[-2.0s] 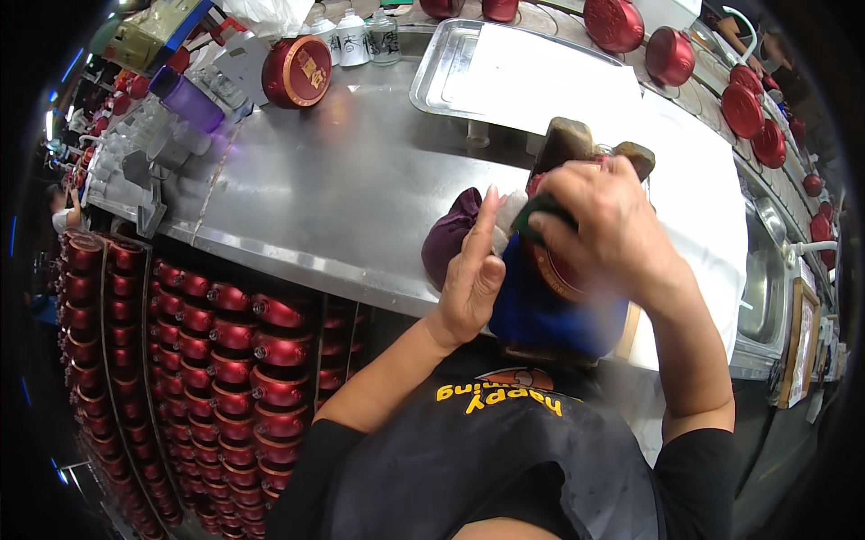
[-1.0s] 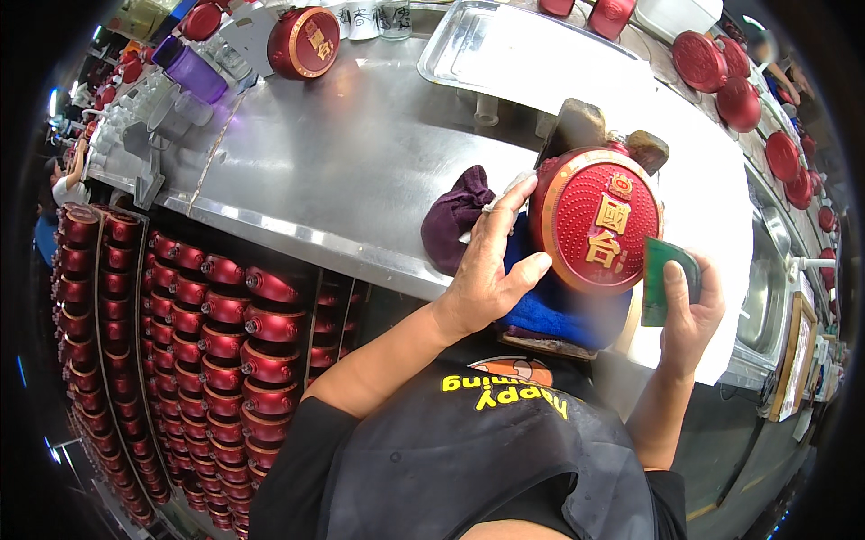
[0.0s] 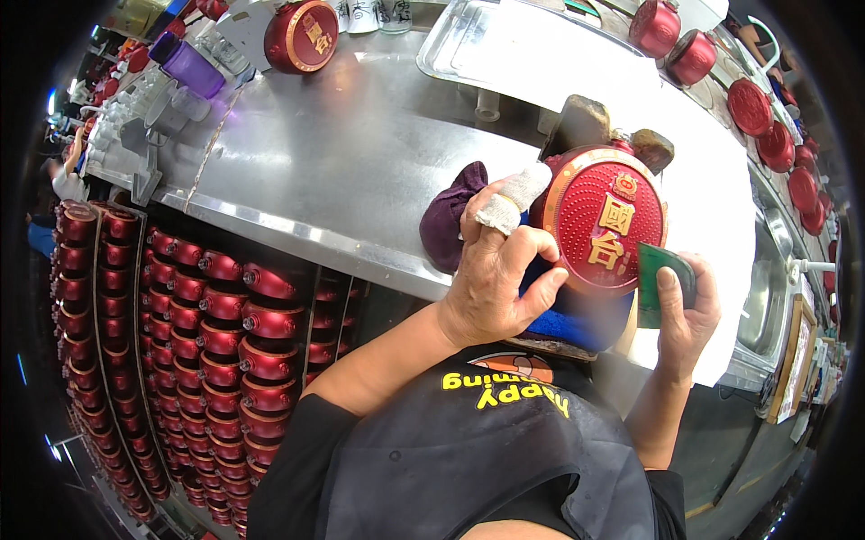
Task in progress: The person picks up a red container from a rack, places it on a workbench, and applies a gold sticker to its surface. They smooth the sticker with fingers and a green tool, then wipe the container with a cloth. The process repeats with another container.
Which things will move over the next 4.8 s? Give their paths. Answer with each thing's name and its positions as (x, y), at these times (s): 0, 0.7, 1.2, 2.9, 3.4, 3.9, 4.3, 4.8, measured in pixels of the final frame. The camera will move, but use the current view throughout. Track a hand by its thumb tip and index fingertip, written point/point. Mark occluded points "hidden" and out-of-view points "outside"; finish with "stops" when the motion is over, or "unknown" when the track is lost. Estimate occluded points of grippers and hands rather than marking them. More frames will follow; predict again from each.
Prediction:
left hand: (554, 269)/(544, 246) (558, 274)/(533, 218) (562, 271)/(529, 211) (553, 241)/(537, 178) (542, 255)/(538, 177) (544, 262)/(533, 179) (550, 264)/(533, 177) (535, 272)/(534, 233)

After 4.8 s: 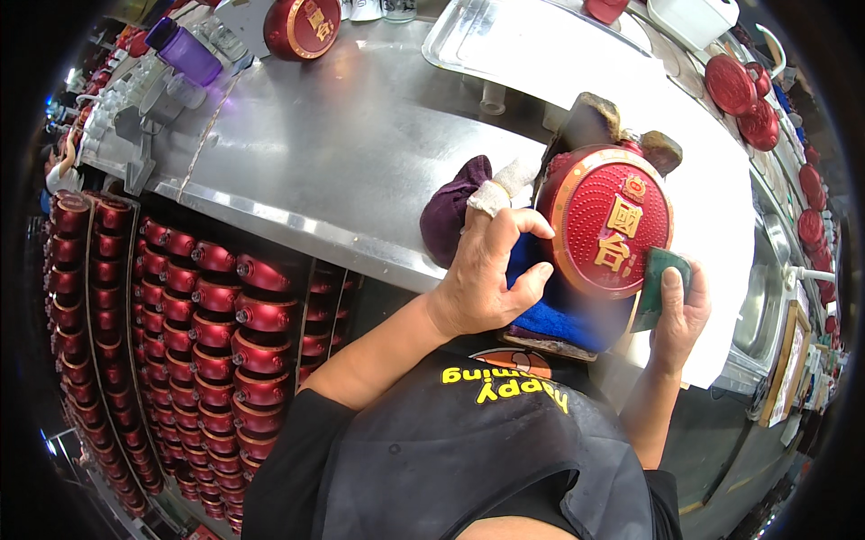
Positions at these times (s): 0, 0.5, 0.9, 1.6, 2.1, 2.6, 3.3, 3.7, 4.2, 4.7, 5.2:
left hand: (538, 271)/(539, 231) (534, 286)/(545, 252) (543, 290)/(543, 264) (549, 268)/(537, 247) (538, 268)/(533, 243) (547, 265)/(537, 239) (543, 274)/(538, 251) (556, 262)/(543, 249) (544, 286)/(539, 251) (563, 344)/(572, 276) (586, 289)/(524, 184)

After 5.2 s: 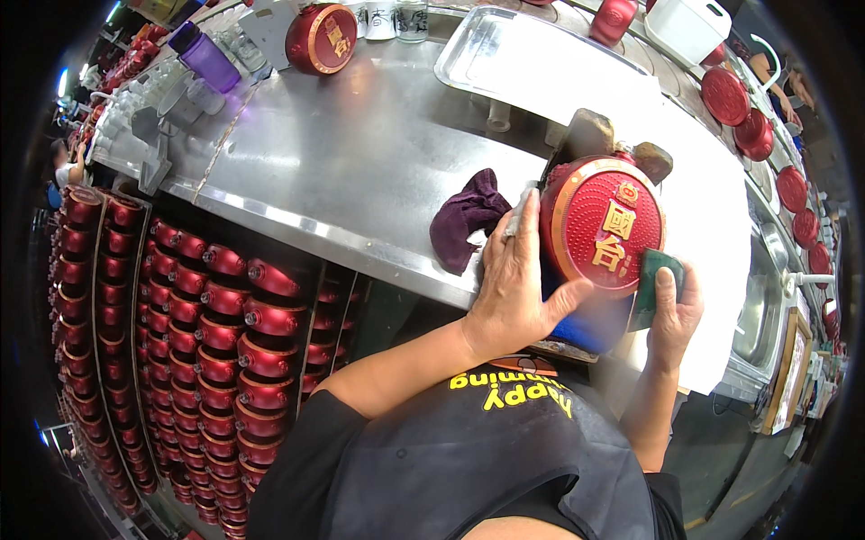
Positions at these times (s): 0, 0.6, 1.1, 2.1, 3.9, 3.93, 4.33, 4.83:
green plastic scraper: (654, 288) (654, 289) (656, 278) (631, 265) (630, 261) (633, 262) (655, 280) (656, 281)
left hand: (586, 291)/(528, 194) (578, 269)/(527, 193) (571, 259)/(537, 198) (554, 269)/(531, 200) (582, 269)/(535, 182) stops
right hand: (663, 270)/(660, 261) (664, 272)/(661, 258) (667, 267)/(660, 263) (623, 268)/(631, 246) (623, 250)/(631, 227) (626, 250)/(635, 228) (648, 261)/(661, 247) (650, 263)/(660, 249)

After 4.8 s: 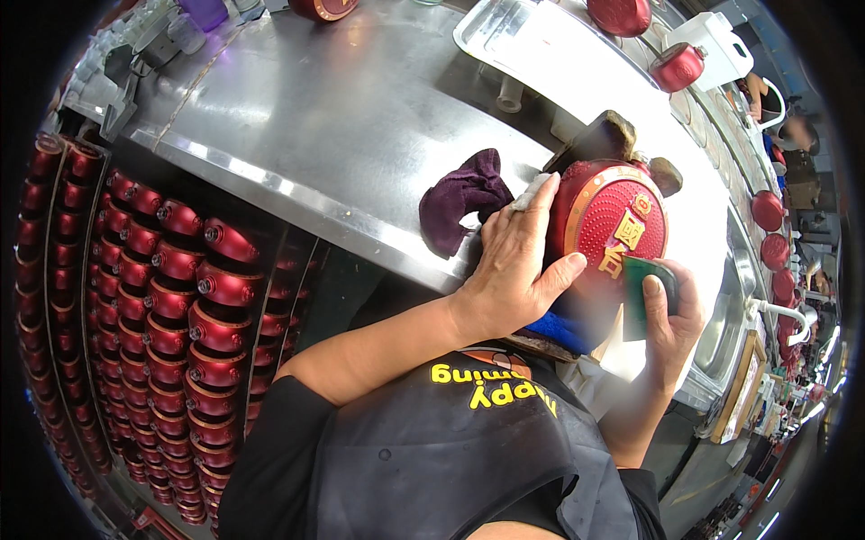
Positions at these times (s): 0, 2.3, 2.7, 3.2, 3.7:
purple cloth: (459, 200) (627, 192) (560, 225) (611, 244) (624, 193)
left hand: (578, 267)/(545, 173) (619, 200)/(651, 191) (533, 289)/(570, 279) (614, 313)/(639, 303) (607, 189)/(644, 183)
right hand: (646, 275)/(655, 262) (557, 300)/(640, 252) (562, 286)/(645, 248) (569, 283)/(654, 257) (555, 291)/(649, 256)

